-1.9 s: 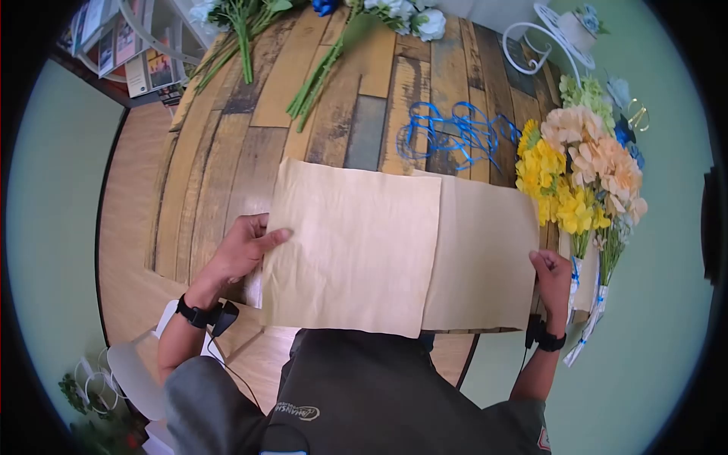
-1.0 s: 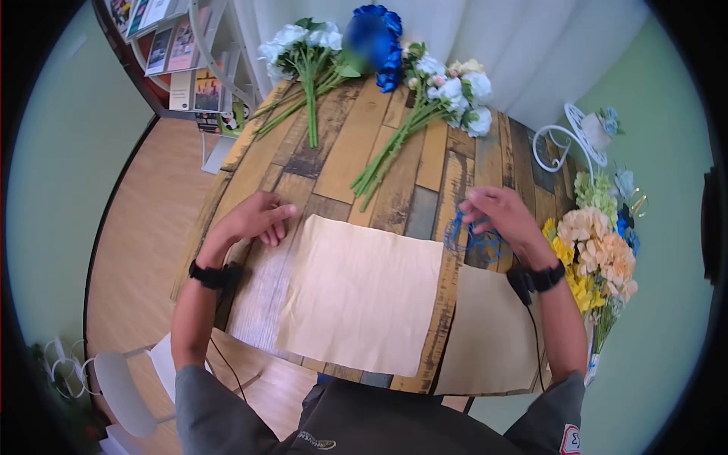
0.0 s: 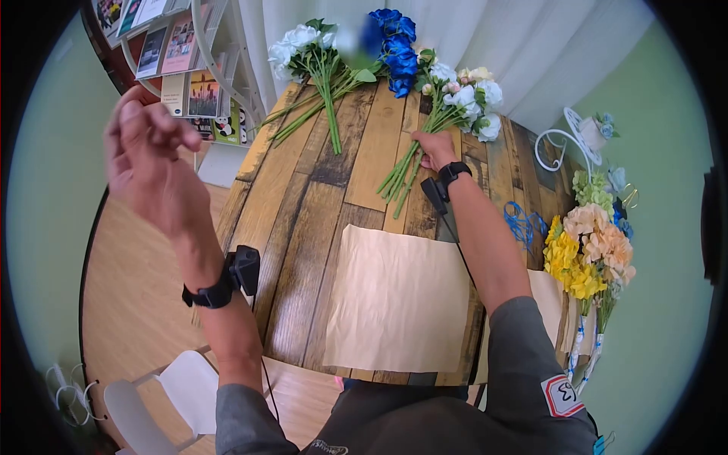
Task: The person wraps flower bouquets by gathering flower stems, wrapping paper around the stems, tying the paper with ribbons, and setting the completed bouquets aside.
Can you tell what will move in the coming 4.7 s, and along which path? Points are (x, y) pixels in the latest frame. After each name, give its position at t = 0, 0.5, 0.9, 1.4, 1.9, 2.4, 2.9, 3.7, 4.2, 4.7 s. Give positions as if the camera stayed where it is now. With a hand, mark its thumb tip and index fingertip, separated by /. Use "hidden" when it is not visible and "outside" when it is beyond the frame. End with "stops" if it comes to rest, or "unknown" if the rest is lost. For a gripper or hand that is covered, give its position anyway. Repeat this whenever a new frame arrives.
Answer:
bunch of white and peach flowers: (438, 123) (457, 126) (474, 127) (463, 131) (494, 128) (590, 118) (619, 157) (614, 140) (602, 130) (509, 230)
left hand: (136, 98)/(155, 82) (135, 110)/(163, 90) (377, 163)/(364, 162) (416, 194)/(406, 189) (416, 235)/(411, 229) (482, 180)/(507, 196) (506, 210)/(536, 217) (550, 248)/(545, 218) (608, 202)/(575, 135) (555, 159)/(545, 198)
right hand: (413, 134)/(422, 145) (442, 127)/(443, 135) (460, 129)/(461, 140) (446, 132)/(443, 139) (480, 122)/(481, 133) (594, 119)/(574, 126) (644, 176)/(619, 170) (627, 183)/(604, 174) (570, 196)/(548, 185) (488, 249)/(483, 253)

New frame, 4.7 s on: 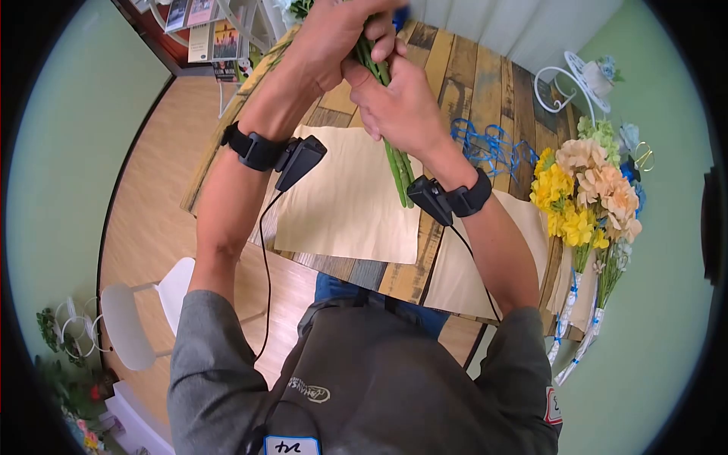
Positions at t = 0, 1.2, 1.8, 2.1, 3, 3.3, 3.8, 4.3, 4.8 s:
bunch of white and peach flowers: (366, 51) (294, 87) (289, 97) (303, 81) (348, 95) (352, 108) (352, 122) (346, 136) (343, 136)
patterned wrapping paper sheet with tan back: (347, 199) (347, 199) (347, 199) (347, 199) (380, 206) (388, 208) (389, 204) (390, 206) (374, 203)
left hand: outside/(382, 13) (324, 83)/(308, 100) (314, 95)/(294, 119) (328, 92)/(306, 118) (373, 108)/(343, 129) (369, 122)/(347, 137) (366, 133)/(359, 152) (355, 145)/(341, 147) (351, 142)/(336, 136)
right hand: (346, 67)/(361, 84) (290, 169)/(302, 185) (316, 201)/(351, 172) (400, 211)/(422, 214) (437, 220)/(448, 229) (446, 221)/(453, 229) (446, 215)/(452, 223) (447, 213)/(450, 220) (400, 200)/(404, 202)

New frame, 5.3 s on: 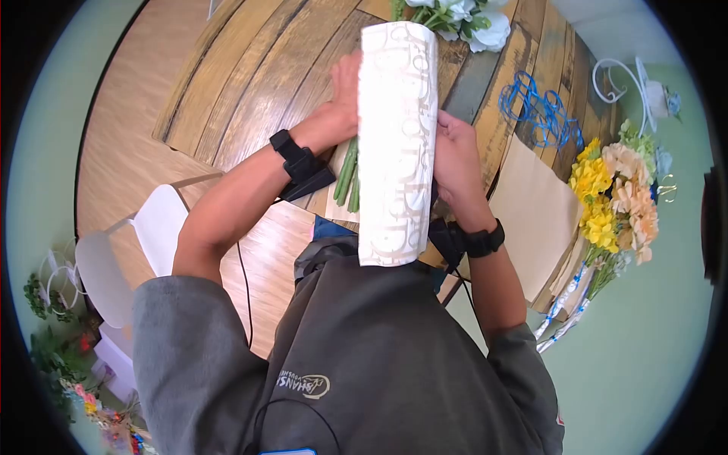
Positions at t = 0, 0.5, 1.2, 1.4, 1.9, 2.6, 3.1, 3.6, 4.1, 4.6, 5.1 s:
bunch of white and peach flowers: (438, 20) (409, 20) (467, 31) (477, 19) (451, 53) (443, 48) (474, 50) (468, 63) (477, 77) (471, 80) (464, 72)
patterned wrapping paper sheet with tan back: (396, 146) (322, 137) (395, 177) (435, 182) (439, 205) (459, 213) (548, 232) (528, 196) (531, 206) (518, 203) (494, 188)
left hand: (385, 96)/(384, 89) (319, 119)/(326, 109) (419, 76)/(413, 67) (394, 118)/(396, 114) (436, 140)/(462, 133) (438, 145)/(449, 136) (491, 114)/(491, 108) (481, 109)/(482, 111) (492, 118)/(490, 105) (482, 134)/(487, 127) (477, 145)/(470, 111)
right hand: (426, 116)/(408, 114) (381, 123)/(369, 123) (448, 143)/(435, 127) (471, 174)/(451, 153) (458, 193)/(430, 175) (450, 268)/(482, 232) (561, 251)/(562, 234) (494, 295)/(497, 297) (474, 236)/(481, 236) (476, 226)/(474, 224) (500, 272)/(529, 260)

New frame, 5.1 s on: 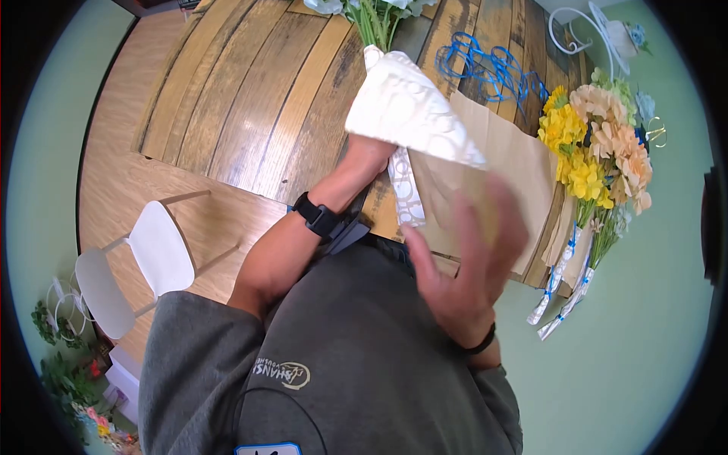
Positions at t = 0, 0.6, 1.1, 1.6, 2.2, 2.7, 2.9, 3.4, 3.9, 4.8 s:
bunch of white and peach flowers: (377, 36) (377, 34) (383, 39) (369, 32) (376, 24) outside (360, 2) (369, 24) stops
patterned wrapping paper sheet with tan back: (415, 131) (437, 152) (356, 105) (374, 165) (369, 162) (349, 129) (375, 119) (421, 119) (436, 113) (445, 107)
left hand: (406, 101)/(395, 73) (396, 77)/(403, 98) (370, 98)/(409, 96) (381, 110)/(409, 113) (379, 94)/(422, 78) (359, 61)/(387, 65) (387, 67)/(410, 76) (395, 48)/(396, 51) (397, 34)/(393, 57) (397, 24)/(404, 42)
right hand: (428, 212)/(451, 185) (473, 112)/(484, 150) (354, 174)/(352, 156) (426, 129)/(420, 127) (430, 143)/(408, 157) (396, 152)/(422, 118) (359, 207)/(407, 119) (463, 116)/(466, 106) (428, 177)/(441, 158) (424, 186)/(452, 175)

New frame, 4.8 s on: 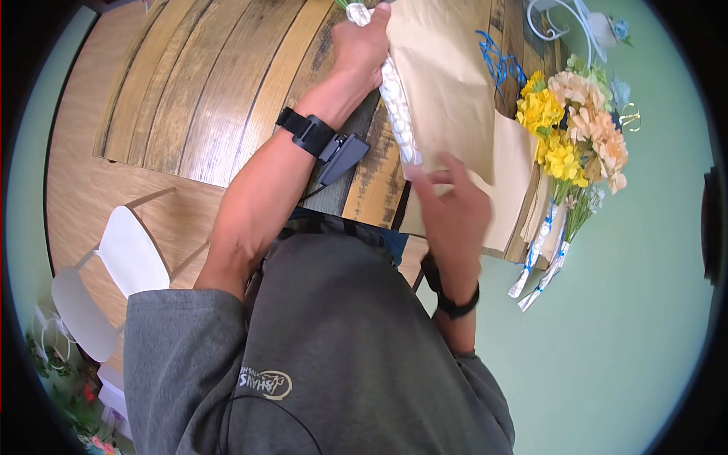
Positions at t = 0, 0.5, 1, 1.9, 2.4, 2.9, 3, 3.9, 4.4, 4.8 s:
bunch of white and peach flowers: (350, 6) outside outside outside (343, 11) (342, 12) (342, 12) outside outside outside
patterned wrapping paper sheet with tan back: (430, 91) (414, 94) (365, 109) (370, 121) (388, 101) (392, 102) (389, 100) (370, 111) (364, 104) (375, 114)
left hand: (385, 5)/(388, 24) (373, 17)/(378, 28) (350, 29)/(390, 30) outside/(405, 7) (372, 17)/(380, 32) (372, 17)/(377, 39) (370, 15)/(379, 39) (341, 12)/(383, 31) (347, 17)/(383, 32) outside/(388, 9)
right hand: (416, 172)/(443, 160) (462, 127)/(470, 120) (452, 51)/(444, 59) (403, 89)/(361, 102) (400, 114)/(420, 92) (422, 104)/(428, 121) (418, 108)/(424, 119) (402, 50)/(404, 57) (384, 85)/(372, 103) (407, 75)/(363, 95)

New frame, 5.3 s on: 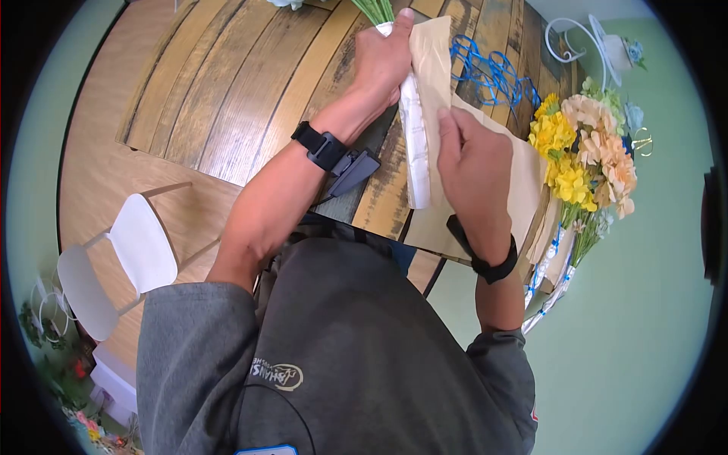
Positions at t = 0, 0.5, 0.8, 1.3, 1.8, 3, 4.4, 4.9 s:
bunch of white and peach flowers: (379, 17) (374, 21) (369, 13) outside outside outside outside outside
patterned wrapping paper sheet with tan back: (421, 114) (416, 110) (399, 108) (396, 94) (395, 105) (410, 95) (399, 102) (402, 89)
left hand: (407, 14)/(414, 39) (401, 18)/(409, 49) (388, 4)/(400, 40) (362, 2)/(397, 36) outside/(394, 3) outside/(403, 21) outside outside
right hand: (434, 121)/(446, 107) (435, 103)/(440, 102) (413, 94)/(416, 98) (408, 74)/(396, 101) (420, 82)/(375, 113) (390, 128)/(399, 95) (393, 158)/(397, 153) (380, 151)/(380, 170)

